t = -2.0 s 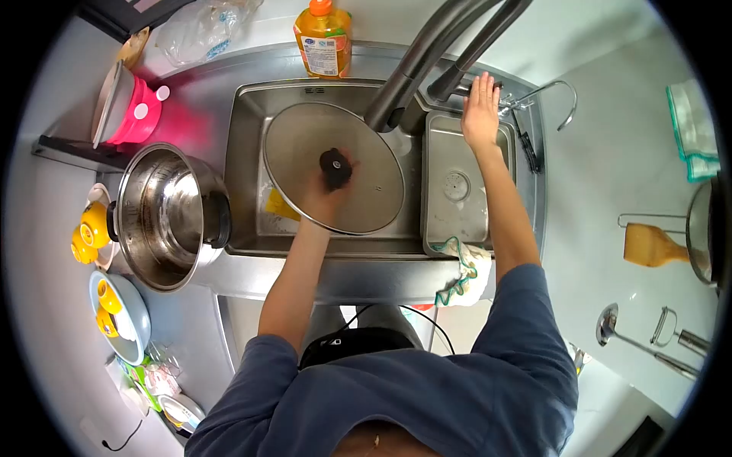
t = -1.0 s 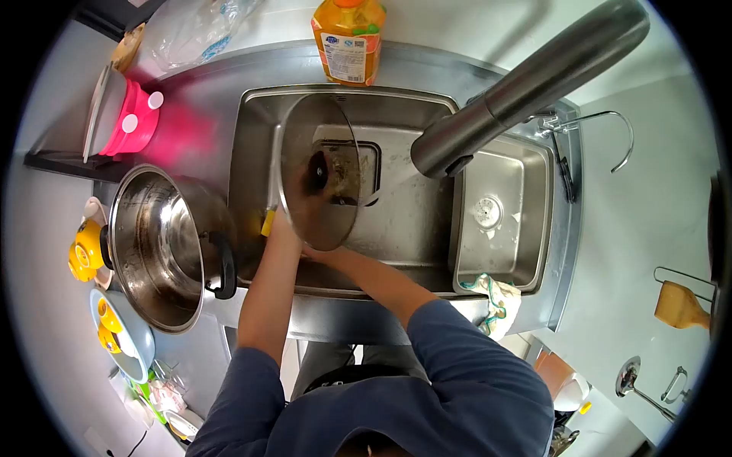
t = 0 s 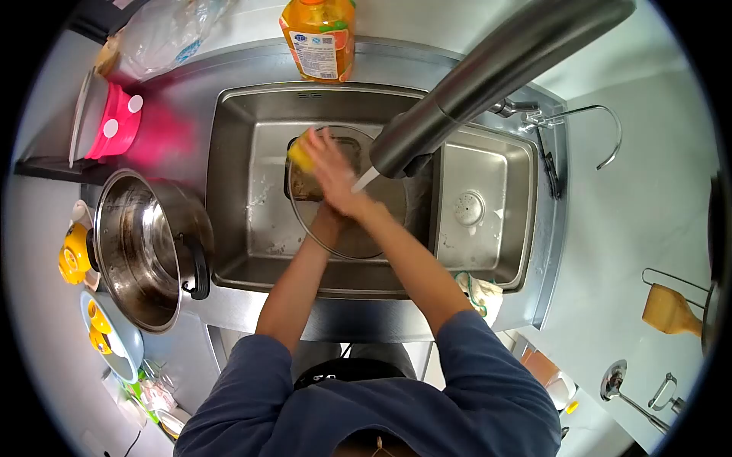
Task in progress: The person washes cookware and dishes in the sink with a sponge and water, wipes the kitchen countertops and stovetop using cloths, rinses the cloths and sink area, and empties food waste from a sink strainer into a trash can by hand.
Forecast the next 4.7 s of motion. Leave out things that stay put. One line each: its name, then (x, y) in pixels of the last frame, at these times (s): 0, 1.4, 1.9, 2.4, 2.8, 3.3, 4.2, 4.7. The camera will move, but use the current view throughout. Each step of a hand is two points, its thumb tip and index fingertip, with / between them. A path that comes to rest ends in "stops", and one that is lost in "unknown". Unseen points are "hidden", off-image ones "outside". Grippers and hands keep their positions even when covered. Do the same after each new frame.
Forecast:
glass pot lid with black knob: (347, 194) (349, 205) (371, 208) (388, 207) stops
steel pot with black handles: (149, 249) (149, 249) (149, 249) (140, 259) (192, 237) (303, 212) (307, 194) (319, 194)
yellow and green sponge: (302, 153) (367, 165) (357, 167) (339, 185) (375, 223) (304, 182) (347, 145) hidden
left hand: (343, 177)/(356, 171) (353, 206)/(349, 196) (225, 262)/(235, 235) (182, 310)/(182, 312) (185, 357)/(174, 337) (271, 295)/(265, 291) (276, 281)/(265, 282) (287, 281)/(249, 226)
right hand: (320, 170)/(308, 141) (370, 185)/(365, 160) (363, 178)/(355, 162) (345, 160)/(336, 159) (382, 181)/(374, 166) (329, 198)/(315, 191) (335, 167)/(317, 161) (268, 240)/(253, 224)

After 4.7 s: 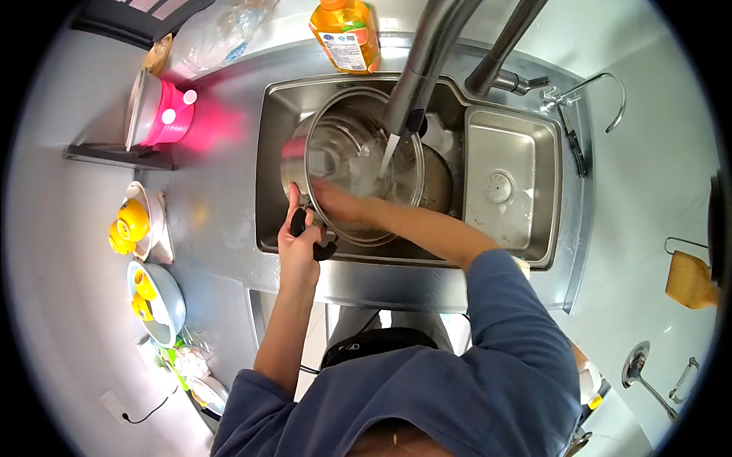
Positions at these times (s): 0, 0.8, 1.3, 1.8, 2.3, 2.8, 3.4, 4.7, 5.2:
steel pot with black handles: (355, 167) (353, 165) (363, 163) (357, 167) (355, 166) (355, 177) (345, 166) (324, 162) (370, 202)
yellow and green sponge: hidden hidden (359, 123) (331, 107) (340, 111) (348, 115) hidden hidden hidden
left hand: (319, 232)/(291, 188) (316, 226)/(304, 186) (329, 219)/(306, 177) (291, 221)/(294, 178) (291, 206)/(296, 174) (306, 215)/(301, 203) (305, 213)/(293, 167) (263, 220)/(254, 181) (242, 186)/(244, 175)
right hand: (308, 205)/(296, 190) (300, 172)/(296, 165) (349, 148)/(353, 132) (346, 122)/(317, 121) (381, 210)/(378, 206) (341, 118)/(350, 113) (384, 124)/(396, 115) (380, 201)/(384, 198) (461, 218)/(461, 207)

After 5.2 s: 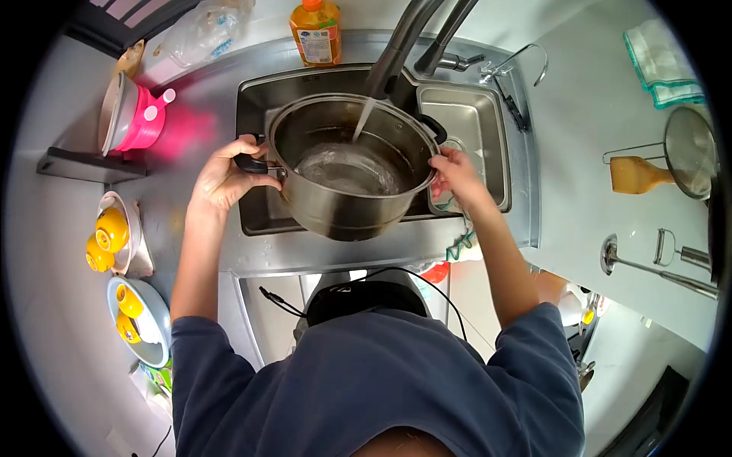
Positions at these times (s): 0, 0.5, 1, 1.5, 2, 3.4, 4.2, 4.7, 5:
steel pot with black handles: (350, 165) (359, 164) (385, 178) (387, 132) (388, 112) (354, 136) (301, 152) (306, 141) (356, 159)
left hand: (253, 146)/(252, 138) (272, 157)/(271, 160) (293, 180)/(304, 168) (330, 160)/(332, 159) (320, 130)/(313, 128) (272, 126)/(268, 106) (209, 195)/(207, 181) (209, 148)/(211, 136) (251, 128)/(255, 124)
right hand: (431, 159)/(428, 154) (438, 127)/(441, 136) (462, 125)/(467, 132) (420, 140)/(432, 104) (455, 166)/(474, 141) (413, 95)/(405, 77) (381, 102)/(375, 110) (400, 123)/(392, 114) (470, 143)/(459, 128)

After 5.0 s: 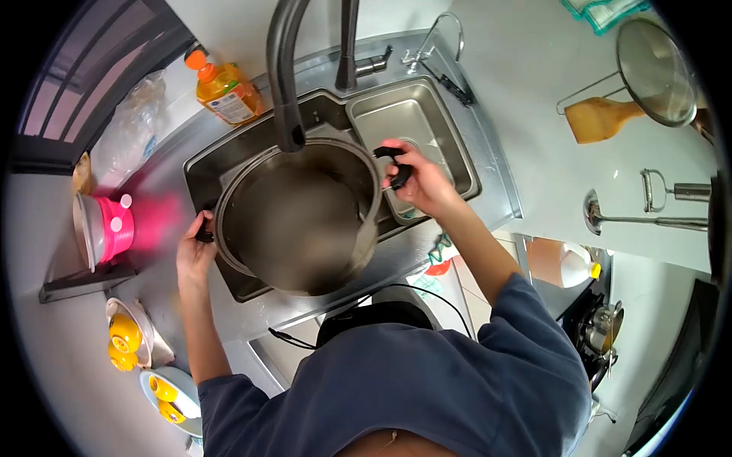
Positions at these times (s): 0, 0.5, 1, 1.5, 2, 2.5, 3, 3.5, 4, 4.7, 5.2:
steel pot with black handles: (297, 215) (432, 232) (457, 204) (431, 204) (272, 248) (218, 240) (185, 255) (214, 259) (168, 239) (161, 225) (161, 225)
left hand: (200, 216)/(203, 211) (331, 198)/(340, 196) (379, 218)/(380, 214) (361, 208)/(364, 208) (171, 257)/(171, 245) (213, 275)/(193, 252) (209, 296)/(195, 280) (253, 335)/(259, 323) (195, 306)/(190, 289) (222, 278)/(224, 268) (275, 180)/(285, 184)
right hand: (402, 156)/(386, 143) (550, 175)/(539, 144) (521, 92)/(515, 91) (504, 72)/(500, 70) (380, 207)/(374, 207) (350, 225)/(349, 216) (321, 212)/(317, 217) (277, 207)/(263, 218) (212, 197)/(202, 204) (321, 191)/(320, 180) (324, 178)/(322, 170)

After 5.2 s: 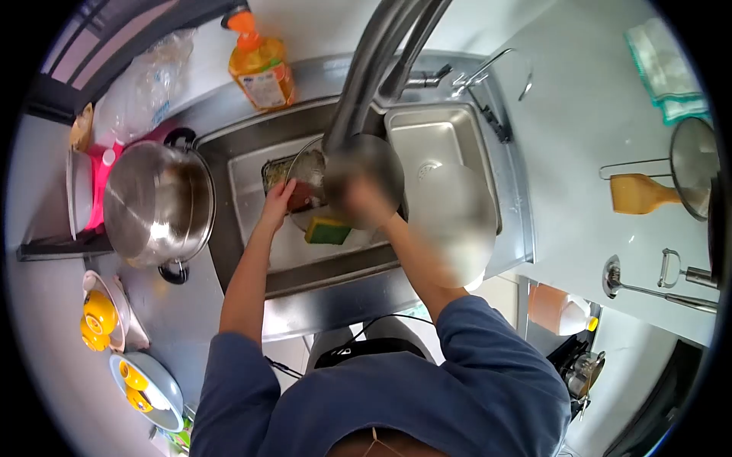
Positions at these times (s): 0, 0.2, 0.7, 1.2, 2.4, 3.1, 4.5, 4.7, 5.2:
glass pot lid with black knob: (340, 189) (331, 179) (338, 192) (326, 190) (313, 184) (314, 168) (431, 176) stops
yellow and green sponge: (327, 231) (327, 231) (327, 231) (327, 231) (327, 231) (327, 231) (377, 223) (370, 220) (325, 189)
left hand: (294, 180)/(303, 185) (304, 186)/(305, 188) (329, 197)/(330, 186) (332, 212)/(328, 195) (353, 190)/(353, 158) (300, 180)/(297, 175) (369, 218)/(384, 207) (365, 224)/(368, 211) (311, 171)/(330, 173)
right hand: (346, 188)/(345, 179) (424, 104)/(439, 105) (436, 75)/(433, 84) (297, 137)/(301, 139) (366, 171)/(352, 174) (321, 129)/(311, 133) (456, 154)/(452, 153) (455, 159)/(453, 157) (464, 187)/(466, 173)

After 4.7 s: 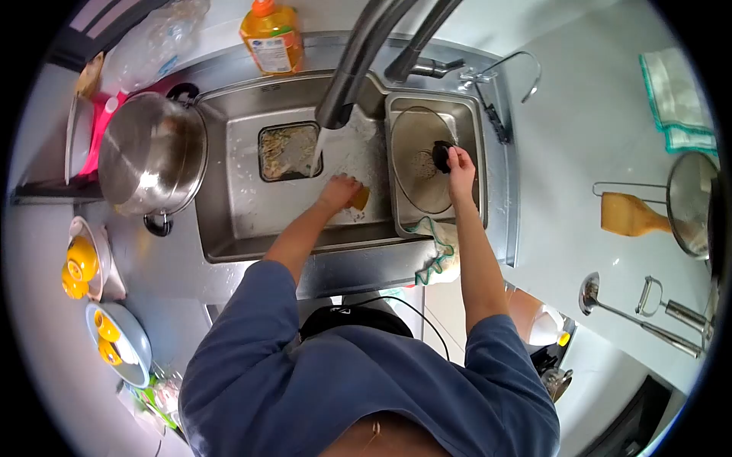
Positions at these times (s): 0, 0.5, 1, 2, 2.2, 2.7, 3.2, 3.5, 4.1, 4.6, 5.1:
yellow and green sponge: (358, 198) (316, 162) (323, 155) (317, 166) (318, 158) (266, 179) (211, 206) (175, 272) stops
white dishcloth with green trim: (438, 250) (438, 250) (438, 250) (440, 259) (443, 253) (432, 254) (279, 154) (298, 151) (327, 157) (320, 160) (327, 156)
left hand: (351, 201)/(356, 188) (306, 140)/(324, 145) (322, 135)/(326, 140) (300, 141)/(317, 150) (302, 129)/(322, 145) (312, 159)/(305, 156) (212, 238)/(194, 225) (210, 237)/(201, 220) (305, 153)/(302, 145) (317, 131)/(330, 135) (319, 141)/(336, 144)
right hand: (450, 149)/(448, 148) (453, 178)/(458, 165) (431, 200)/(432, 183) (445, 260)/(451, 244) (437, 265)/(453, 243) (446, 253)/(452, 243) (291, 139)/(295, 135) (310, 135)/(304, 120) (335, 139)/(335, 126) (326, 164)/(324, 154) (431, 82)/(453, 75)

